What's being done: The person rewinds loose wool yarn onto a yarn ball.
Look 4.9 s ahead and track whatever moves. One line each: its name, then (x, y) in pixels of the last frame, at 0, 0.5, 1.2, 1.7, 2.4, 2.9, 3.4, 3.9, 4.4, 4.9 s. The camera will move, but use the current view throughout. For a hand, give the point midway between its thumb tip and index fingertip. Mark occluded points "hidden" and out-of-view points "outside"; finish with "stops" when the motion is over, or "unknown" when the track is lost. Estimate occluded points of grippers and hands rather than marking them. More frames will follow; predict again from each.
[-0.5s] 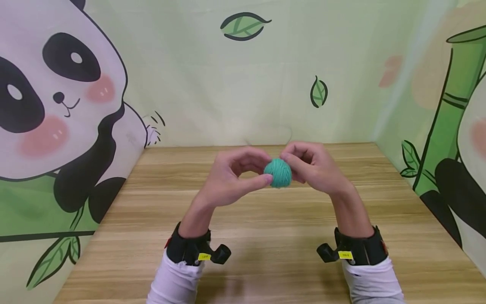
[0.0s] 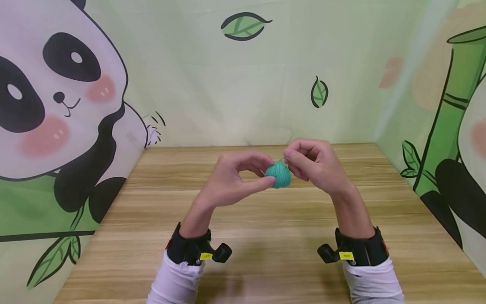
teal yarn ball: (278, 175) (274, 168) (270, 158) (264, 150) (269, 153) (273, 160) (277, 173) (277, 170) (271, 157) (270, 160)
left hand: (269, 173) (266, 166) (262, 157) (256, 150) (257, 152) (261, 159) (265, 170) (265, 169) (262, 157) (261, 157)
right hand: (281, 159) (282, 159) (279, 163) (277, 168) (269, 174) (271, 168) (275, 164) (275, 161) (271, 151) (265, 162)

